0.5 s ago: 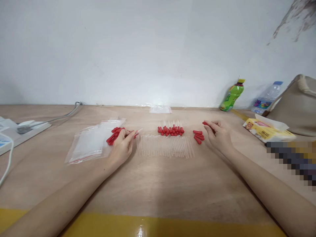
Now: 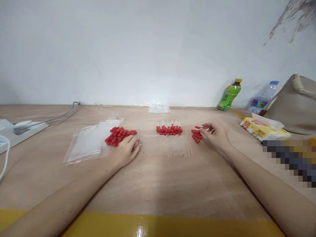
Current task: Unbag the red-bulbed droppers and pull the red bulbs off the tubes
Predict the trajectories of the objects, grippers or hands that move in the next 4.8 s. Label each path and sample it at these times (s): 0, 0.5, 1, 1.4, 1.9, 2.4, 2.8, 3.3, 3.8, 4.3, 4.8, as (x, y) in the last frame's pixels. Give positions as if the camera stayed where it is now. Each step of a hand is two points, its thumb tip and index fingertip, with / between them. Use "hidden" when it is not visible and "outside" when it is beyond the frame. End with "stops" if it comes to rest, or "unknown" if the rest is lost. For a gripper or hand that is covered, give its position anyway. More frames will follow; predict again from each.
clear dropper tube: hidden hidden (179, 124) (179, 124) (160, 143) (160, 149) (158, 153) (158, 154) (138, 135) (138, 139) hidden
red rubber bulb: hidden hidden (181, 129) (181, 129) (169, 145) (167, 150) (164, 153) (167, 154) (198, 129) (202, 127) (199, 131)
left hand: (140, 144)/(140, 142) (142, 152)/(146, 142) (140, 146)/(145, 140) (140, 145)/(145, 139) (149, 148)/(155, 139) (159, 152)/(161, 149) (158, 154)/(160, 153) (156, 155)/(159, 154) (135, 138)/(138, 135) (138, 140)/(141, 138) (145, 155)/(148, 141)
right hand: (201, 129)/(202, 127) (198, 132)/(199, 131) (181, 132)/(181, 128) (183, 126)/(181, 127) (177, 148)/(172, 147) (165, 154)/(163, 146) (165, 156)/(162, 153) (167, 155)/(163, 152) (198, 132)/(196, 129) (204, 129)/(203, 126) (200, 131)/(200, 130)

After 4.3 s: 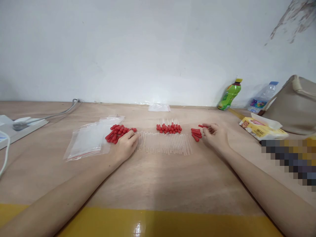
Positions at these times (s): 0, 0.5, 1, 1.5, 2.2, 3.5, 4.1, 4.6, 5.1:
clear dropper tube: hidden hidden hidden (175, 122) (169, 120) (159, 149) (153, 144) (134, 135) (135, 140)
red rubber bulb: hidden hidden hidden (177, 128) (176, 122) (166, 150) (179, 145) (206, 125) (202, 128)
left hand: (138, 138)/(141, 136) (145, 153)/(148, 139) (140, 152)/(145, 139) (146, 146)/(152, 140) (148, 146)/(154, 136) (160, 150)/(161, 149) (148, 146)/(150, 145) (134, 135)/(136, 133) (143, 143)/(141, 138)
right hand: (204, 128)/(203, 125) (200, 130)/(199, 129) (203, 128)/(199, 127) (178, 126)/(180, 129) (176, 122)/(176, 127) (166, 152)/(166, 151) (180, 147)/(177, 147) (204, 125)/(207, 124) (201, 130)/(198, 128)

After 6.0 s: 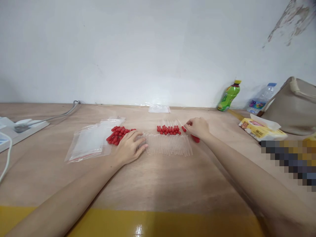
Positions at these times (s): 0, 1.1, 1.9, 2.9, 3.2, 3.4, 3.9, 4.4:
clear dropper tube: (180, 123) (162, 150) (160, 153) (143, 141) (139, 138) (138, 140) (137, 141) hidden
red rubber bulb: (184, 129) (171, 152) (167, 155) (192, 135) (195, 135) (195, 137) (192, 139) (190, 140)
left hand: (146, 145)/(146, 140) (161, 153)/(164, 146) (160, 154)/(161, 152) unknown
right hand: (187, 125)/(188, 127) (171, 152)/(168, 149) (167, 155)/(163, 151) (192, 137)/(190, 133) (198, 137)/(198, 136) (195, 139)/(193, 139) (193, 137)/(193, 138) (189, 130)/(189, 133)

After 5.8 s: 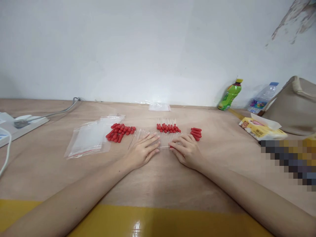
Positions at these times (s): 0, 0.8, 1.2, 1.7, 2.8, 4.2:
clear dropper tube: (163, 147) (160, 151) (160, 151) (142, 133) (135, 139) hidden
red rubber bulb: (172, 148) (167, 152) (169, 152) (190, 134) (194, 137) hidden
left hand: (158, 150)/(162, 143) (158, 152)/(161, 151) (156, 152)/(160, 152) (138, 135)/(139, 134) (137, 150)/(139, 136) (149, 147)/(153, 141)
right hand: (173, 149)/(169, 146) (167, 153)/(163, 150) (170, 152)/(166, 151) (191, 136)/(189, 135) (192, 136)/(192, 135) (176, 119)/(179, 123)

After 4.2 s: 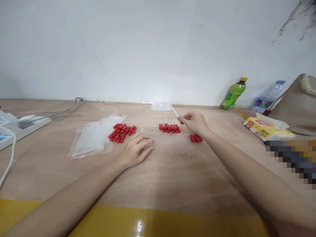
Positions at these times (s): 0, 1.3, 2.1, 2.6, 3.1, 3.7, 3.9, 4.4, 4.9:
clear dropper tube: (175, 112) (163, 152) (146, 132) (142, 132) hidden hidden hidden hidden hidden
red rubber bulb: (181, 120) (170, 154) (194, 134) (202, 126) (201, 130) (200, 131) hidden hidden hidden
clear dropper tube: hidden hidden hidden hidden hidden hidden hidden (177, 122) (169, 121)
left hand: (151, 148)/(155, 141) (162, 155)/(165, 153) (142, 135)/(144, 134) (142, 135)/(145, 134) (154, 149)/(152, 136) (157, 148)/(153, 129) (152, 140)/(152, 132) (151, 141)/(151, 135) (151, 140)/(151, 127)
right hand: (178, 119)/(182, 123) (172, 154)/(167, 152) (194, 135)/(192, 133) (204, 129)/(204, 125) (201, 132)/(200, 131) (203, 128)/(200, 128) (200, 126)/(197, 126) (177, 125)/(180, 131) (180, 127)/(181, 128)

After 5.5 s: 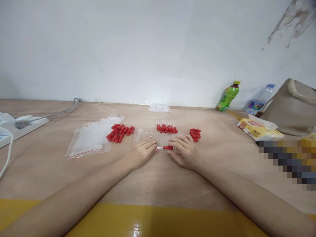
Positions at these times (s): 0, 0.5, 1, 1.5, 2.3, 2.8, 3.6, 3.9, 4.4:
clear dropper tube: (158, 147) (159, 150) (160, 151) (150, 138) (142, 135) hidden hidden hidden hidden
red rubber bulb: (168, 147) (165, 151) (168, 152) (184, 141) (198, 127) (196, 130) hidden hidden hidden
red-bulbed dropper: hidden hidden hidden hidden hidden hidden (176, 128) (175, 127) (174, 119)
left hand: (158, 149)/(159, 147) (160, 151)/(162, 148) (157, 151)/(159, 150) (145, 141)/(148, 139) (147, 140)/(148, 133) (152, 150)/(151, 134) (150, 149)/(150, 136) (150, 150)/(150, 135) (150, 148)/(150, 131)
right hand: (169, 151)/(167, 145) (165, 151)/(163, 149) (169, 152)/(165, 150) (184, 142)/(181, 140) (201, 129)/(198, 126) (196, 131)/(195, 131) (177, 129)/(180, 130) (175, 129)/(177, 130) (177, 123)/(177, 120)

